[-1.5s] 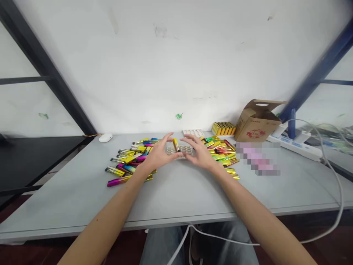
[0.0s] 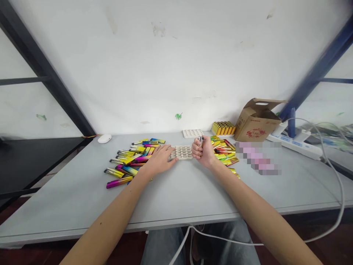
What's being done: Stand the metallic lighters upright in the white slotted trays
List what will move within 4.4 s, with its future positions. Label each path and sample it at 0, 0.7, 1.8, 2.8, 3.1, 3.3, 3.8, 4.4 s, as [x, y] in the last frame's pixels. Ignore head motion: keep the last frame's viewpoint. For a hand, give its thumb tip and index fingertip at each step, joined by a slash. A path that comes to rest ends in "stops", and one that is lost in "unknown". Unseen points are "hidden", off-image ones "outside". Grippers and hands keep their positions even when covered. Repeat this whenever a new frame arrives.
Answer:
gold metallic lighter: [200, 144] [198, 146] [192, 148] [191, 145] [183, 146] [175, 144] [173, 148] [171, 147]
left hand: [177, 159]/[177, 151] [176, 158]/[175, 151] [176, 158]/[174, 150] [180, 170]/[175, 151] [179, 168]/[172, 153] [179, 167]/[172, 152] [174, 156]/[168, 147] [167, 157]/[167, 154]
right hand: [200, 136]/[201, 145] [198, 138]/[199, 146] [192, 142]/[193, 149] [192, 136]/[185, 138] [184, 141]/[181, 142] [178, 139]/[177, 138] [174, 146]/[171, 145] [175, 149]/[173, 144]

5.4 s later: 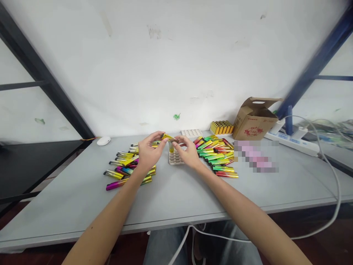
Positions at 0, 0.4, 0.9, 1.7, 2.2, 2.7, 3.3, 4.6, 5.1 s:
gold metallic lighter: [169, 138] [178, 143] [191, 139] [194, 142] [189, 144] [185, 146] [185, 146] [176, 146] [176, 146]
left hand: [167, 139]/[164, 134] [182, 153]/[179, 157] [185, 152]/[184, 158] [181, 148]/[181, 153] [179, 148]/[180, 153] [178, 148]/[180, 152] [175, 146]/[176, 150] [169, 150]/[170, 143] [169, 152]/[170, 147]
right hand: [173, 144]/[174, 139] [179, 140]/[180, 141] [193, 127]/[190, 130] [194, 134]/[195, 143] [188, 137]/[188, 145] [184, 141]/[185, 150] [186, 137]/[181, 142] [178, 146]/[174, 142] [179, 149]/[174, 142]

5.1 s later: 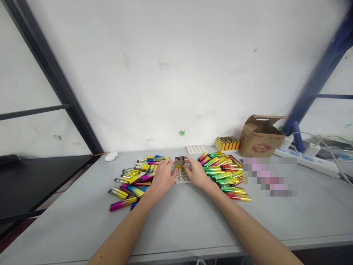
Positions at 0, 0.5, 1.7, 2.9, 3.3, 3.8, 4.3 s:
gold metallic lighter: hidden hidden [140, 161] [181, 159] [193, 155] [194, 160] [195, 160]
left hand: [175, 169]/[177, 164] [163, 165]/[164, 162] [155, 166]/[152, 161] [185, 171]/[177, 151] [187, 173]/[179, 151] [179, 169]/[179, 154] [182, 170]/[181, 155]
right hand: [185, 166]/[181, 158] [185, 168]/[183, 159] [183, 171]/[183, 165] [179, 163]/[177, 162] [188, 155]/[193, 160] [192, 153]/[188, 159] [195, 151]/[197, 163]

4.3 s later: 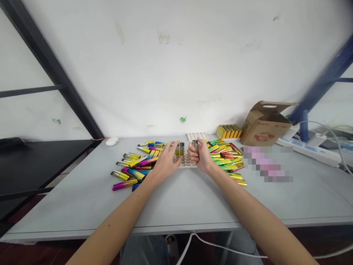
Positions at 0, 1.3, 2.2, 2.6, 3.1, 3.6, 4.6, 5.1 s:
gold metallic lighter: [195, 146] [190, 150] [191, 147] [190, 149] [192, 146] [194, 142] [186, 149] [185, 149]
left hand: [181, 156]/[181, 141] [180, 157]/[181, 142] [181, 158]/[181, 142] [180, 157]/[180, 142] [179, 156]/[177, 140] [178, 156]/[176, 142] [177, 156]/[171, 148] [147, 151]/[148, 152]
right hand: [195, 138]/[196, 149] [190, 139]/[188, 149] [190, 143]/[190, 149] [188, 145]/[189, 151] [193, 136]/[188, 143] [191, 139]/[188, 138] [185, 149]/[184, 147] [188, 150]/[188, 154]

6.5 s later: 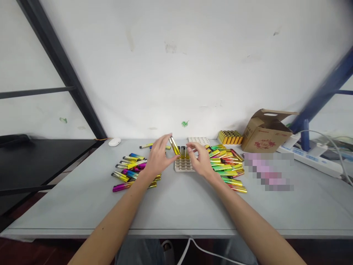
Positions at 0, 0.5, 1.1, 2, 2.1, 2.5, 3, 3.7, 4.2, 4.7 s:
gold metallic lighter: [174, 146] [189, 153] [198, 148] [197, 152] [196, 151] [195, 153] [194, 153] [196, 149] [191, 151] [191, 152]
left hand: [178, 154]/[172, 134] [188, 165]/[180, 139] [185, 168]/[174, 142] [184, 168]/[174, 144] [184, 168]/[174, 144] [184, 168]/[174, 144] [183, 168]/[174, 145] [184, 167]/[173, 143] [170, 148]/[166, 141] [156, 148]/[152, 146]
right hand: [189, 149]/[186, 146] [187, 146]/[187, 150] [201, 136]/[198, 137] [197, 144]/[196, 150] [197, 144]/[195, 149] [196, 145]/[195, 150] [195, 145]/[194, 151] [196, 141]/[197, 144] [191, 148]/[190, 147] [191, 148]/[189, 148]

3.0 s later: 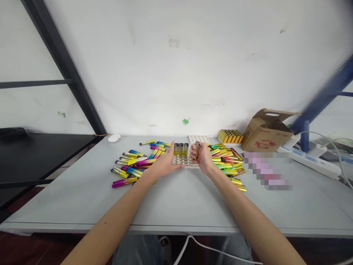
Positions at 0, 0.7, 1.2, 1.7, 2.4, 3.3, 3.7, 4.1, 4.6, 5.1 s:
gold metallic lighter: [147, 143] [147, 143] [147, 143] hidden hidden [151, 145] [147, 142] [162, 139] [184, 152] [198, 144]
left hand: [183, 166]/[175, 143] [184, 165]/[174, 140] [171, 145]/[166, 139] [156, 145]/[152, 143] [158, 146]/[152, 144] [150, 150]/[150, 146] [147, 143]/[149, 135] [164, 140]/[167, 132] [183, 154]/[187, 149] [177, 150]/[180, 141]
right hand: [196, 143]/[195, 148] [197, 139]/[198, 142] [192, 145]/[190, 145] [192, 146]/[190, 146] [191, 150]/[188, 148] [191, 151]/[190, 143] [190, 152]/[190, 142] [187, 150]/[187, 140] [180, 157]/[180, 153] [191, 142]/[190, 144]

